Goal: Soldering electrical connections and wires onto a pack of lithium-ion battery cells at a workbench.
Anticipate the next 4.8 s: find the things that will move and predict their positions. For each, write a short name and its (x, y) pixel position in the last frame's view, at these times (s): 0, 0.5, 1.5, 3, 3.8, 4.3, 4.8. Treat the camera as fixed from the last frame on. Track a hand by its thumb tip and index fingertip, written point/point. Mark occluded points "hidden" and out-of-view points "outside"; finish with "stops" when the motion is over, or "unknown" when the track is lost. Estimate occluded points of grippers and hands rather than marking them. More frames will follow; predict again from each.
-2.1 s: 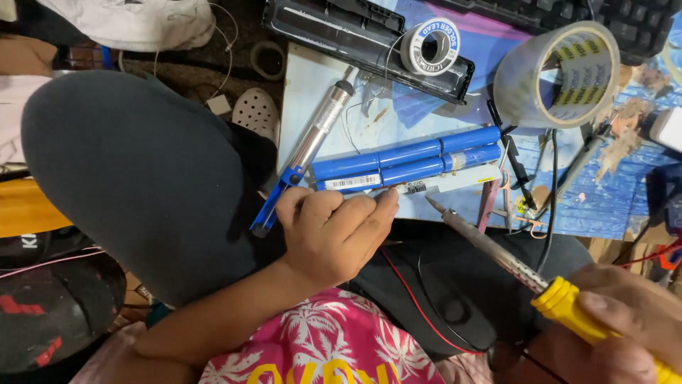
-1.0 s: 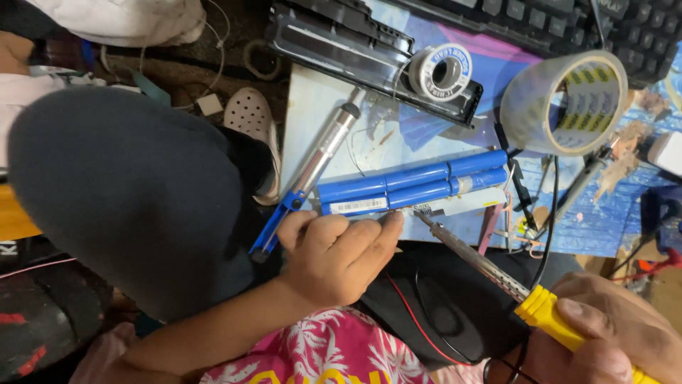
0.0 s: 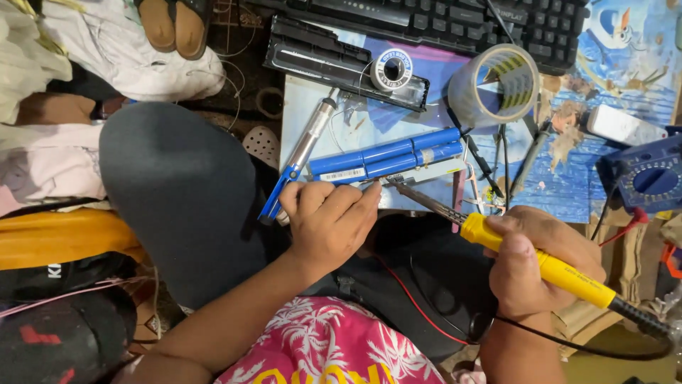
yellow-handled soldering iron: (475, 228) (476, 230) (475, 230) (487, 230) (542, 237) (550, 240) (569, 245)
left hand: (372, 189)/(380, 190) (377, 191)/(383, 188) (376, 189)/(383, 189) (377, 190)/(383, 188) (376, 191)/(382, 191) (380, 199)/(381, 198) (319, 132)/(353, 121)
right hand: (520, 233)/(498, 220) (520, 239)/(501, 222) (521, 238)/(503, 222) (532, 237)/(518, 223) (604, 246)/(579, 238) (615, 251)/(587, 235) (589, 239)/(638, 254)

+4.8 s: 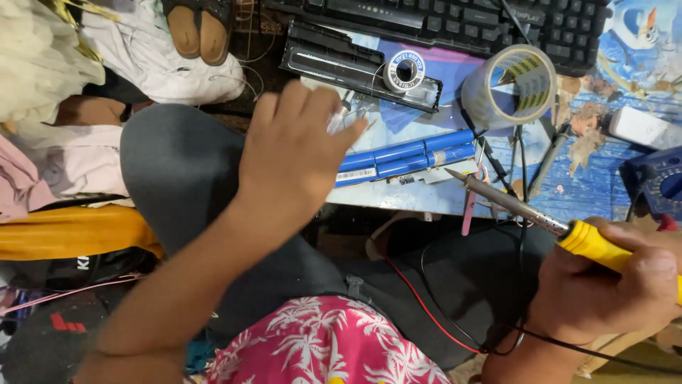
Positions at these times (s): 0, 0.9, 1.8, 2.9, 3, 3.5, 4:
yellow-handled soldering iron: (576, 237) (516, 254) (510, 250) (500, 246) (499, 248) (481, 259) (466, 258)
spool of solder wire: (404, 71) (404, 71) (382, 68) (398, 73) stops
left hand: (330, 134)/(361, 122) (367, 126)/(337, 122) (358, 86)/(360, 41) (367, 123)/(370, 119) (375, 139)/(375, 137) (380, 175)/(382, 171) (381, 173)/(381, 180)
right hand: (598, 231)/(645, 241) (566, 269)/(540, 252) (556, 266)/(535, 250) (539, 264)/(526, 243) (537, 267)/(524, 246) (519, 285)/(503, 262) (494, 283)/(487, 265)

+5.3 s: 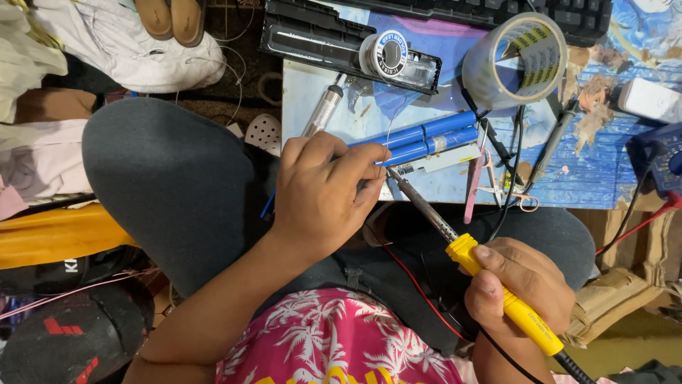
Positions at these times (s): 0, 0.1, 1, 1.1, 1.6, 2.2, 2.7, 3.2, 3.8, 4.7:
yellow-handled soldering iron: (462, 249) (464, 249) (474, 251) (475, 251) (488, 255) (480, 251) (473, 247) stops
left hand: (375, 170)/(382, 161) (377, 169)/(382, 160) (356, 139)/(355, 98) (353, 143)/(341, 84) (381, 172)/(384, 177) (378, 163)/(375, 180) stops
right hand: (486, 275)/(480, 254) (488, 275)/(481, 253) (507, 279)/(497, 255) (511, 278)/(499, 258) (535, 284)/(513, 258) (517, 277)/(505, 256) (507, 269)/(499, 249) stops

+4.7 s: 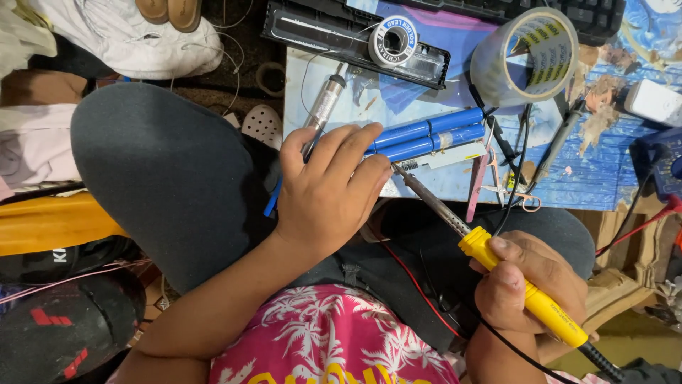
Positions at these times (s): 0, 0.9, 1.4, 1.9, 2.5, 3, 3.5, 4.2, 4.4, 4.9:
yellow-handled soldering iron: (475, 242) (474, 241) (500, 247) (509, 244) (513, 244) (519, 246) (530, 249) (550, 257) (555, 258) (549, 255)
blue battery cell pack with circuit board: (403, 142) (404, 141) (403, 141) (402, 141) (403, 140) (403, 140) (404, 140) (406, 136) (408, 128) (410, 113)
left hand: (384, 157)/(379, 169) (387, 158)/(379, 168) (385, 158)/(378, 168) (385, 159)/(379, 169) (384, 159)/(378, 169) (380, 165)/(376, 164) (378, 167)/(380, 153) (383, 156)/(385, 144) (385, 150)/(384, 134) (382, 123)/(388, 109)
right hand: (516, 268)/(499, 247) (511, 264)/(498, 242) (549, 280)/(527, 252) (557, 272)/(540, 252) (565, 269)/(547, 256) (574, 272)/(547, 254) (587, 274)/(557, 254) (546, 263)/(612, 291) (543, 266)/(617, 294) (541, 261)/(611, 295)

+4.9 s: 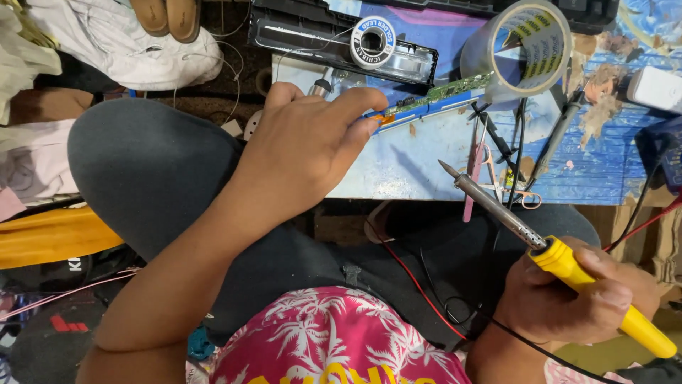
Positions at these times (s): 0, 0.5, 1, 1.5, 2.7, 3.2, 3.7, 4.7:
yellow-handled soldering iron: (552, 255) (550, 254) (560, 258) (524, 257) (488, 261) (484, 258) (481, 254) (479, 251)
blue battery cell pack with circuit board: (400, 115) (400, 116) (402, 140) (403, 143) (406, 147) stops
left hand: (371, 127)/(378, 112) (375, 131)/(378, 113) (378, 169)/(385, 133) (376, 167)/(382, 125) (384, 182)/(392, 139) (390, 179)/(389, 143) stops
right hand: (545, 261)/(617, 296) (552, 250)/(618, 297) (551, 263)/(624, 301) (576, 292)/(545, 259) (522, 289)/(507, 265) (515, 283)/(502, 262) (512, 278)/(500, 256) (510, 276)/(500, 254)

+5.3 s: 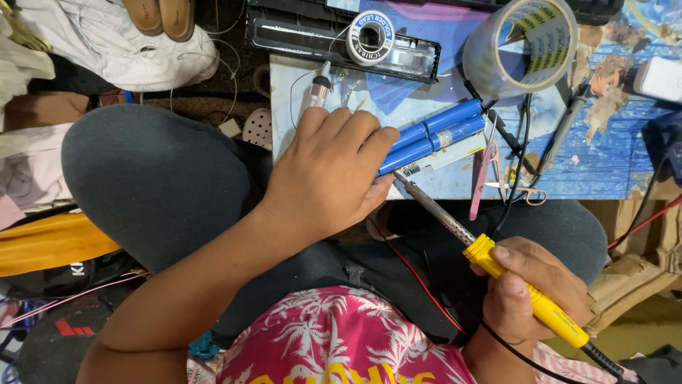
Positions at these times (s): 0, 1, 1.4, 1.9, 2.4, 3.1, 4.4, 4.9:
yellow-handled soldering iron: (481, 250) (523, 253) (545, 250) (565, 248) (571, 251) (571, 251) (582, 260) (579, 259)
blue battery cell pack with circuit board: (405, 146) (405, 146) (404, 146) (410, 143) (404, 140) (400, 135) (401, 128) (411, 133)
left hand: (388, 178)/(388, 138) (388, 177)/(388, 140) (392, 172)/(393, 139) (401, 163)/(398, 126) (414, 161)/(407, 125) (409, 162)/(400, 135) (394, 154)/(413, 112) (377, 106)/(380, 92)
right hand: (512, 276)/(500, 252) (571, 295)/(554, 265) (588, 281)/(584, 257) (594, 291)/(599, 267) (605, 297)/(605, 268) (607, 298)/(606, 265) (619, 305)/(613, 274) (620, 296)/(608, 271)

